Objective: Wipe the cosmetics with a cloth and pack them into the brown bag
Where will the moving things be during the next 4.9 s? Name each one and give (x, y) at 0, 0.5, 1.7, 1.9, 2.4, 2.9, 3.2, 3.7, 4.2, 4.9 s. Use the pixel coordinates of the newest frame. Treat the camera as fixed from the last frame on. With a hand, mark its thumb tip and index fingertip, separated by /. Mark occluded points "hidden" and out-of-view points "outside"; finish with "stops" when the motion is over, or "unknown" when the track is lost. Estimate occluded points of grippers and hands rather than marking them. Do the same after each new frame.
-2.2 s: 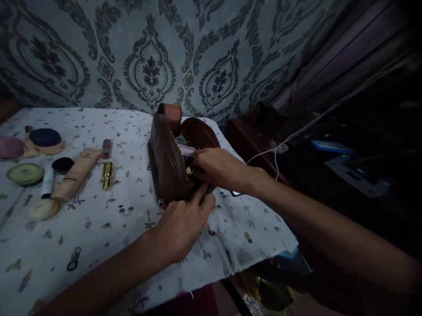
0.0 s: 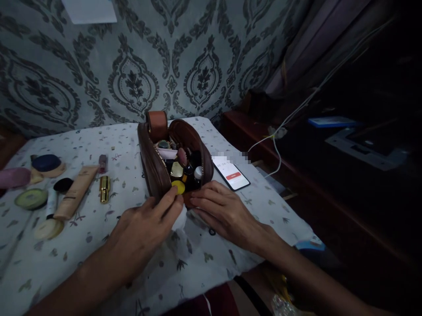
gold lipstick tube: (104, 189) (104, 189) (104, 189) (103, 192) (97, 196) (105, 208) (112, 215) (85, 239) (97, 219) (91, 217)
white wiping cloth: (179, 219) (176, 207) (96, 218) (91, 216) (80, 216) (92, 217) (101, 219) (57, 254) (81, 235) (79, 243)
left hand: (153, 223)/(180, 199) (150, 208)/(180, 190) (95, 225)/(95, 204) (87, 230)/(91, 204) (73, 226)/(80, 204) (85, 225)/(92, 203) (99, 225)/(103, 213) (62, 221)/(65, 240) (66, 212)/(83, 220) (76, 214)/(94, 203)
right hand: (195, 210)/(186, 207) (198, 209)/(187, 205) (115, 208)/(96, 192) (109, 198)/(92, 183) (107, 194)/(95, 189) (101, 214)/(96, 213) (101, 225)/(103, 221) (81, 252)/(92, 235) (87, 238)/(93, 223) (85, 225)/(94, 219)

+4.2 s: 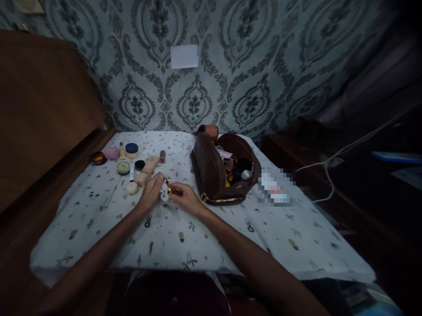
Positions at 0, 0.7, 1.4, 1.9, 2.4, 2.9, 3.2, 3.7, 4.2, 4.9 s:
gold lipstick tube: (169, 189) (168, 185) (170, 184) (170, 182) (170, 184) (171, 184) (169, 183) (169, 187) (164, 188) (161, 193)
white wiping cloth: (164, 193) (158, 199) (159, 198) (157, 202) (156, 200) (155, 201) (155, 202) (155, 202) (157, 201) (159, 199)
left hand: (163, 175)/(162, 186) (162, 180)/(167, 178) (159, 176)/(159, 186) (163, 182)/(162, 179) (160, 178)/(158, 188) (161, 179)/(160, 186) (163, 181)/(163, 180) (162, 181)/(162, 188) unknown
right hand: (165, 198)/(164, 191) (168, 187)/(166, 188) (170, 187)/(170, 181) (173, 184)/(172, 179) (170, 187)/(170, 181) (171, 186)/(171, 180) (172, 183)/(171, 180) (172, 184)/(170, 189) (168, 189)/(164, 192) (160, 201)/(163, 196)

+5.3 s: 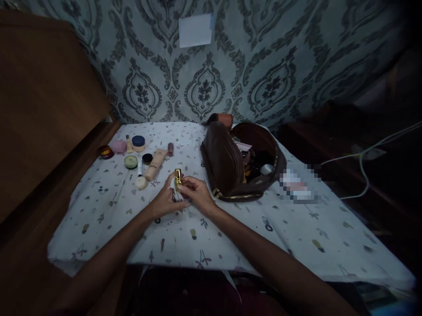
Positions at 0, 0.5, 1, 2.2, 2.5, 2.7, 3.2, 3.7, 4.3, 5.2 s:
gold lipstick tube: (178, 179) (182, 182) (181, 184) (177, 184) (176, 184) (179, 186) (272, 173) (285, 170) (268, 165) hidden
white wiping cloth: (177, 195) (176, 188) (176, 189) (160, 198) (157, 199) (162, 203) (212, 183) (232, 180) (234, 184) (220, 195)
left hand: (189, 203)/(182, 171) (179, 194)/(185, 175) (182, 192)/(184, 177) (173, 177)/(178, 181) (169, 171)/(172, 187) (173, 172)/(172, 187) (226, 177)/(226, 172) (220, 173)/(239, 166) (227, 173)/(246, 165) (218, 195)/(227, 176)
right hand: (176, 187)/(178, 183) (179, 183)/(182, 186) (187, 175)/(185, 175) (183, 183)/(181, 180) (181, 184)/(179, 180) (182, 188)/(179, 183) (294, 173)/(284, 167) (288, 166)/(284, 170) (270, 166)/(268, 172) (253, 175)/(248, 179)

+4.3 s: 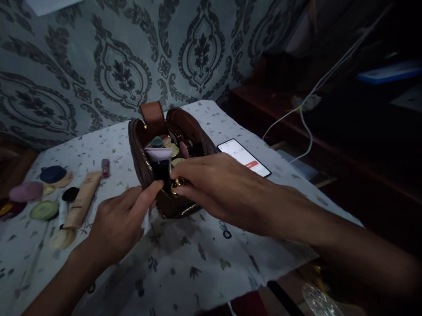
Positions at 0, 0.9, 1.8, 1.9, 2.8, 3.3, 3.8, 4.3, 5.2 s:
white wiping cloth: (145, 223) (145, 234) (153, 239) (153, 239) (151, 239) (152, 240) (153, 244) (120, 227) (117, 231)
left hand: (139, 205)/(161, 184) (146, 230)/(148, 202) (146, 248)/(158, 217) (146, 247)/(158, 217) (146, 248)/(158, 217) (147, 246)/(160, 218) (155, 253)/(159, 228) (112, 236)/(119, 227) (112, 236)/(117, 226)
right hand: (178, 185)/(180, 194) (174, 194)/(168, 203) (170, 193)/(158, 198) (167, 196)/(154, 196) (176, 188)/(159, 183) (190, 232)/(181, 224) (143, 257)/(107, 277) (108, 192)/(104, 189) (104, 178)/(106, 172)

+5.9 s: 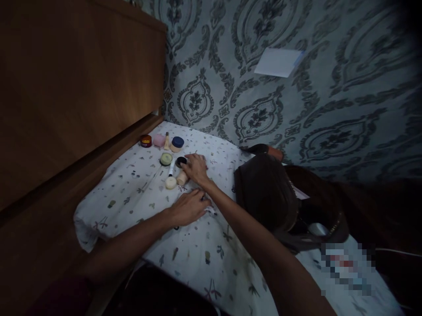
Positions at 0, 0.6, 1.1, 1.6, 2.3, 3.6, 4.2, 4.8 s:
white wiping cloth: (210, 209) (203, 198) (198, 189) (191, 187) (194, 186) hidden (202, 195) (208, 206)
green jar with dark lid: (166, 159) (165, 160) (206, 164) (201, 187) (201, 185) (204, 195) (204, 203) (205, 203)
left hand: (205, 210)/(207, 206) (205, 211)/(205, 208) (199, 190)/(203, 189) (197, 176)/(200, 178) (203, 186)/(203, 178) unknown
right hand: (183, 163)/(184, 157) (163, 164)/(163, 153) (203, 166)/(208, 158) (201, 192)/(202, 181) (201, 192)/(202, 182) (207, 203)/(206, 188) (197, 210)/(201, 195) (192, 211)/(199, 203)

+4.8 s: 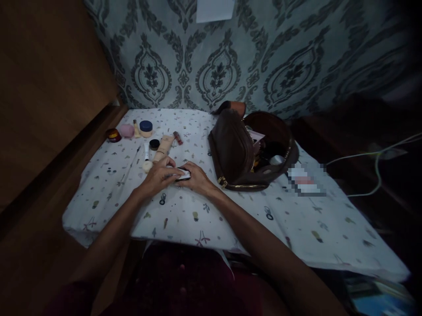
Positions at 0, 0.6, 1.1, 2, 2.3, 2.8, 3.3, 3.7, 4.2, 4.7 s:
white wiping cloth: (183, 174) (164, 177) (164, 177) (164, 179) (170, 177) (179, 183) (177, 181) (184, 184) (181, 179) (185, 183)
left hand: (180, 175)/(184, 174) (166, 170)/(170, 167) (167, 178)/(172, 171) (167, 180)/(168, 174) (168, 178)/(173, 173) (171, 186)/(181, 183) (171, 182)/(179, 179) (174, 187)/(185, 184) (173, 183)/(183, 179) (174, 188)/(190, 182)
right hand: (173, 183)/(178, 175) (174, 185)/(173, 167) (176, 180)/(173, 170) (173, 185)/(171, 171) (178, 189)/(175, 173) (183, 180)/(187, 174) (187, 183)/(184, 167) (190, 179)/(190, 165) (188, 177)/(188, 171) (189, 179)/(188, 166)

